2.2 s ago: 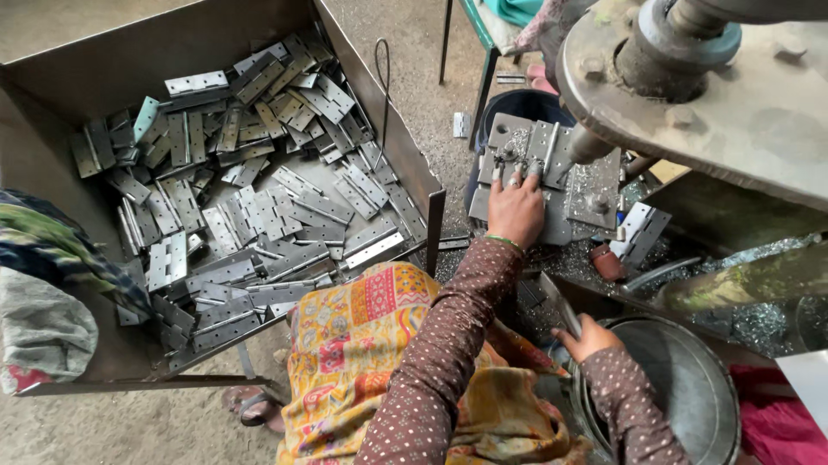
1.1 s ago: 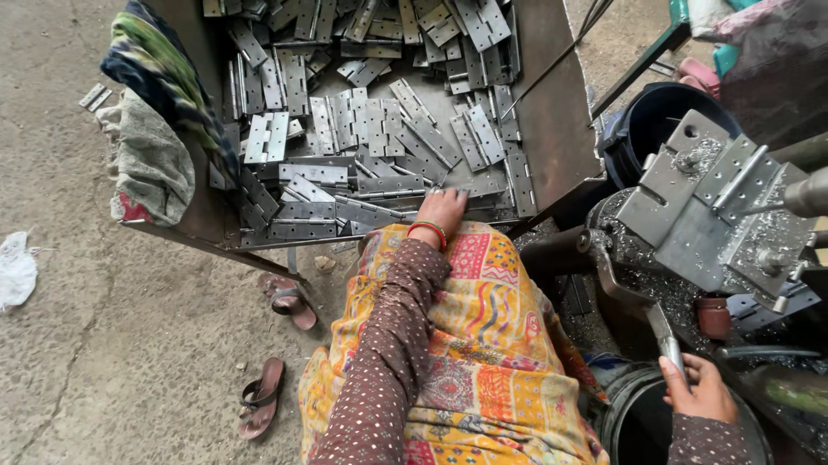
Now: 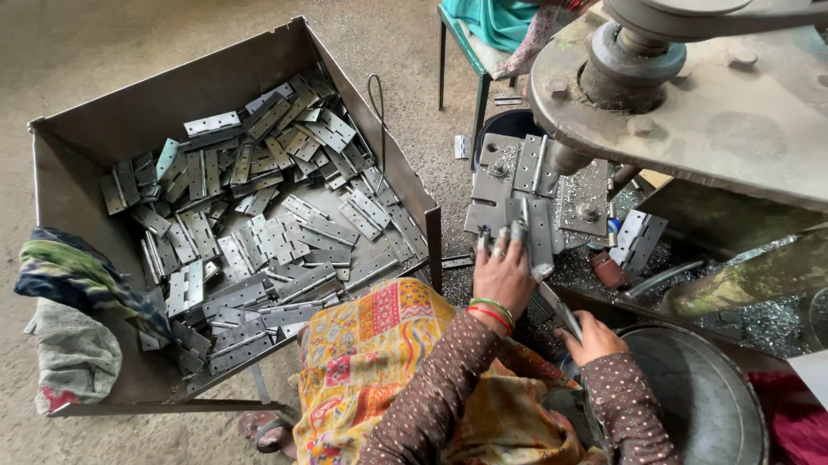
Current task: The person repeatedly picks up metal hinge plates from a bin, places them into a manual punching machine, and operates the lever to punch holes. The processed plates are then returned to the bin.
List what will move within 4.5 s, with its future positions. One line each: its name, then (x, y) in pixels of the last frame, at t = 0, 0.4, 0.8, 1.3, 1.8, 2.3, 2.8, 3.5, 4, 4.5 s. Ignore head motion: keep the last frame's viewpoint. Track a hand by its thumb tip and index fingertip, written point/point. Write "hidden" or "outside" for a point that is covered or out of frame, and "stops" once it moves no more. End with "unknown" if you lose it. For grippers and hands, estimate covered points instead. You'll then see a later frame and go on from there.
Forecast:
metal machine lever: (565, 314) (561, 324) (564, 326) (556, 331) (552, 326) (552, 331) (569, 314) (559, 311) (563, 319) (570, 324)
steel hinge: (532, 230) (533, 213) (533, 220) (535, 198) (539, 172) (540, 162) (539, 244) (531, 221) (535, 213) (540, 206)
left hand: (534, 265)/(521, 233) (530, 244)/(523, 229) (528, 248)/(523, 235) (527, 241)/(524, 233) (526, 222)/(527, 212) (524, 200)/(527, 191) (536, 276)/(536, 258) (532, 237)/(520, 216) (536, 243)/(525, 225) (532, 241)/(528, 231)
right hand: (558, 332)/(576, 317) (556, 344)/(575, 331) (557, 348)/(579, 338) (549, 352)/(569, 342) (546, 353)/(568, 345) (545, 349)/(566, 343) (577, 314)/(598, 304) (573, 319)/(594, 308) (560, 333)/(583, 318) (558, 347)/(582, 342)

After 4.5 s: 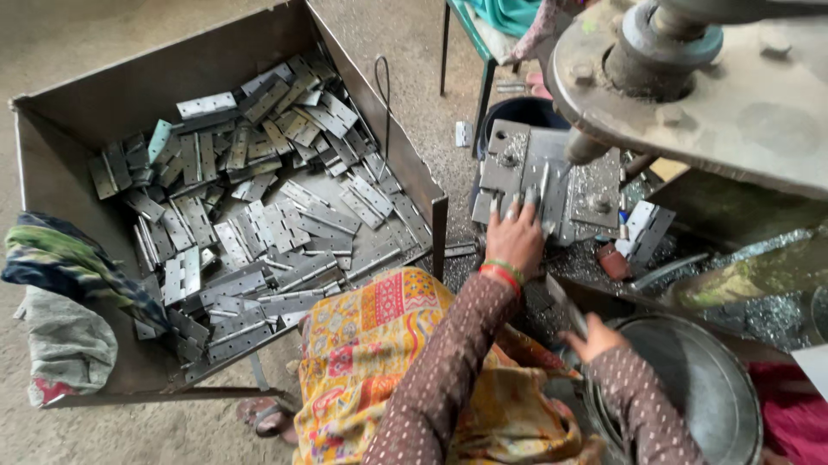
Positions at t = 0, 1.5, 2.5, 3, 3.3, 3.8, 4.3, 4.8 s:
metal machine lever: (569, 310) (555, 317) (583, 297) (572, 305) (565, 309) (558, 306) (562, 301) (550, 319)
steel hinge: (543, 191) (546, 150) (537, 146) (537, 146) (537, 146) (537, 146) (537, 146) hidden
steel hinge: (310, 270) (310, 270) (279, 261) (358, 207) (520, 203) (524, 199) (524, 199) (522, 192)
left hand: (535, 228)/(531, 218) (541, 201)/(539, 198) (306, 267)/(310, 248) (373, 214)/(363, 181) (511, 230)/(504, 213) (531, 230)/(520, 212) (528, 234)/(522, 222) (523, 231)/(519, 223)
right hand: (558, 333)/(581, 328) (553, 338)/(574, 335) (589, 313)/(613, 307) (570, 315)/(590, 303) (560, 318)/(577, 304) (553, 325)/(571, 309) (555, 328)/(579, 321) (545, 338)/(570, 323)

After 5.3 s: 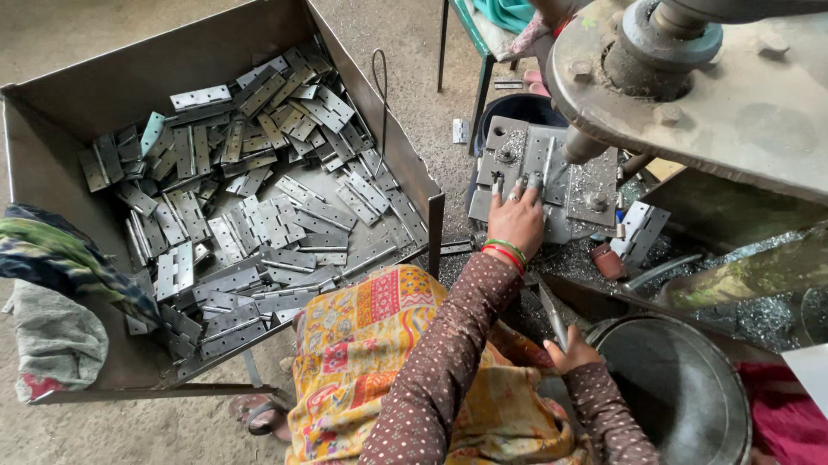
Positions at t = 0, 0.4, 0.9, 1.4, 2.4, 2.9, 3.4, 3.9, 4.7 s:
metal machine lever: (552, 316) (552, 329) (557, 304) (559, 302) (561, 318) (588, 310) (588, 310) (588, 310) (568, 292)
steel hinge: (546, 165) (550, 160) (538, 209) (536, 214) (545, 205) (548, 198) (545, 197) (545, 194) (533, 203)
left hand: (534, 217)/(534, 213) (533, 204)/(534, 197) (528, 263)/(528, 254) (558, 234)/(556, 228) (540, 233)/(531, 214) (545, 218)/(539, 213) (547, 215)/(539, 214) (539, 218)/(533, 216) (527, 228)/(521, 210)
right hand: (545, 345)/(569, 335) (545, 348)/(568, 341) (565, 316)/(586, 304) (570, 313)/(589, 304) (549, 334)/(574, 317) (503, 352)/(507, 336) (453, 404)/(444, 388) unknown

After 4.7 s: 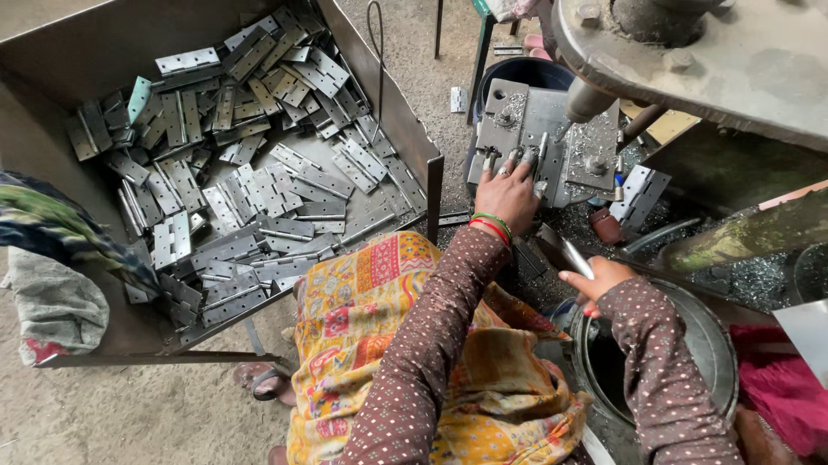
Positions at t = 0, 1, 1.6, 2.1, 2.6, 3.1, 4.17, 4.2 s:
metal machine lever: (574, 257) (571, 266) (568, 264) (561, 285) (558, 282) (553, 282) (594, 259) (592, 259)
steel hinge: (541, 164) (544, 148) (541, 148) (543, 156) (550, 128) (542, 113) hidden hidden
left hand: (533, 193)/(527, 175) (533, 191)/(531, 180) (533, 194)/(528, 189) (538, 198)/(534, 195) (542, 181)/(541, 178) (528, 166)/(525, 168) (328, 254)/(315, 229) (320, 254)/(308, 229)
right hand: (565, 277)/(589, 282) (565, 288)/(591, 288) (561, 288)/(585, 288) (553, 302)/(576, 298) (550, 311)/(576, 303) (544, 303)/(568, 294) (601, 284)/(631, 282) (600, 285)/(631, 285)

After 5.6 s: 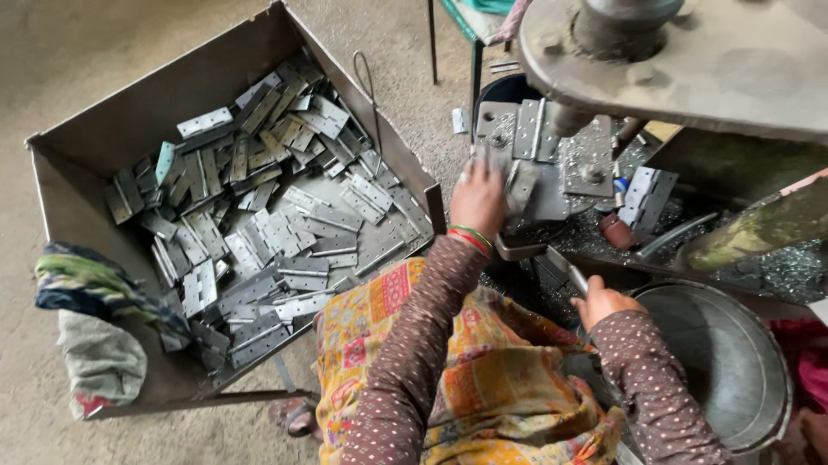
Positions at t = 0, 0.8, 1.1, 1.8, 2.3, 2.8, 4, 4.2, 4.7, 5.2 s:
metal machine lever: (574, 276) (570, 300) (568, 290) (572, 289) (563, 302) (561, 300) (568, 283) (569, 284) (577, 290) (560, 304)
steel hinge: (517, 185) (537, 179) (528, 184) (527, 180) (526, 176) (534, 149) (543, 228) (545, 199) (526, 197) (532, 185)
left hand: (508, 189)/(498, 157) (538, 208)/(524, 193) (526, 222)/(516, 207) (524, 223)/(518, 212) (523, 215)/(519, 207) (527, 198)/(524, 188) (542, 253)/(543, 243) (556, 223)/(552, 221) (541, 233)/(515, 210) (534, 216)/(523, 200)
right hand: (574, 302)/(597, 294) (564, 323)/(584, 316) (563, 315)/(584, 308) (567, 314)/(590, 312) (560, 322)/(580, 313) (557, 325)/(579, 317) (575, 295)/(595, 276) (574, 296)/(594, 281) (576, 302)/(593, 288) (559, 322)/(578, 313)

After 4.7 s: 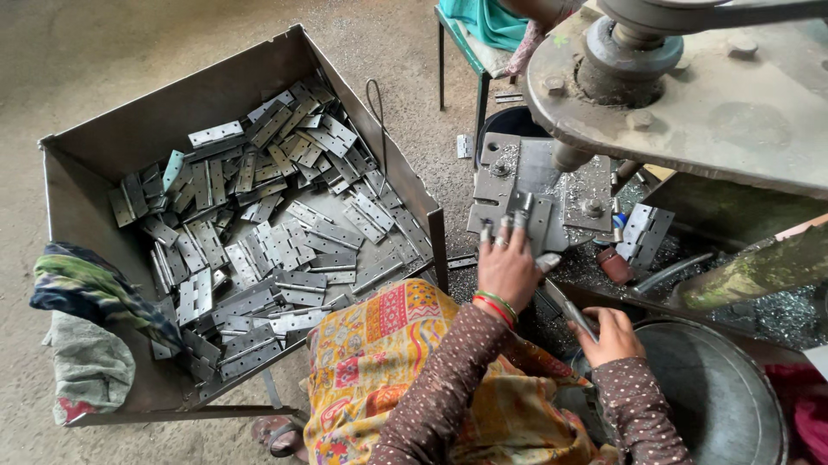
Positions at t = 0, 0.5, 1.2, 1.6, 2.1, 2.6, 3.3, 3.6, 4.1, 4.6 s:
metal machine lever: (574, 314) (556, 326) (558, 321) (565, 313) (569, 312) (567, 309) (576, 302) (583, 301) (570, 307) (560, 286)
steel hinge: (528, 220) (533, 208) (530, 188) (535, 173) (536, 165) (542, 158) stops
steel hinge: hidden hidden hidden hidden hidden hidden (266, 278) (285, 259) (493, 274) (572, 309)
left hand: (541, 255)/(517, 231) (535, 239)/(525, 222) (526, 230)/(521, 221) (532, 218)/(529, 212) (529, 215)/(529, 211) (492, 234)/(497, 209) (287, 273)/(293, 271) (279, 262)/(284, 254) (481, 260)/(471, 235) (543, 304)/(545, 279)
right hand: (573, 326)/(590, 312) (556, 345)/(575, 337) (553, 344)/(573, 334) (563, 339)/(585, 336) (569, 339)/(593, 336) (567, 330)/(586, 334) (577, 314)/(606, 314) (588, 318)/(617, 312) (571, 324)/(588, 299) (571, 329)/(591, 321)

